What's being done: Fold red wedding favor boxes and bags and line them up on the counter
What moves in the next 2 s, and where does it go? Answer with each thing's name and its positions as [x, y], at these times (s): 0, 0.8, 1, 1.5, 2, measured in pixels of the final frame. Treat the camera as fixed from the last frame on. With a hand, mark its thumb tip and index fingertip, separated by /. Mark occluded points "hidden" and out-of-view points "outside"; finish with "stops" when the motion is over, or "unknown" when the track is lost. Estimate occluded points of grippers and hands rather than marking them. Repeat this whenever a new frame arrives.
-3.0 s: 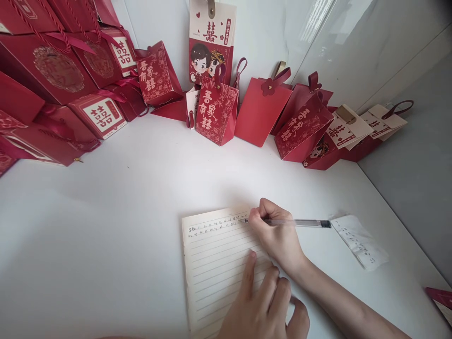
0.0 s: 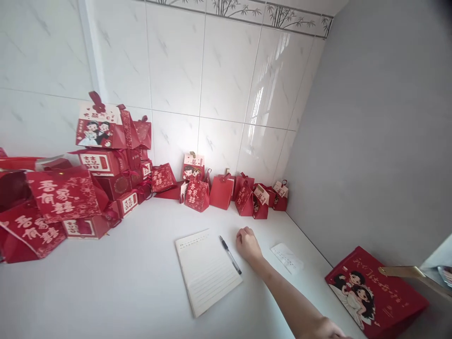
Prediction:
large red wedding bag with cartoon couple: [373, 293] [373, 293] [373, 293] [373, 293] [299, 255]
right hand: [242, 237]/[236, 240] [237, 235]/[239, 235] [241, 240]/[237, 240] [398, 284]/[406, 283] [308, 232]/[302, 235]

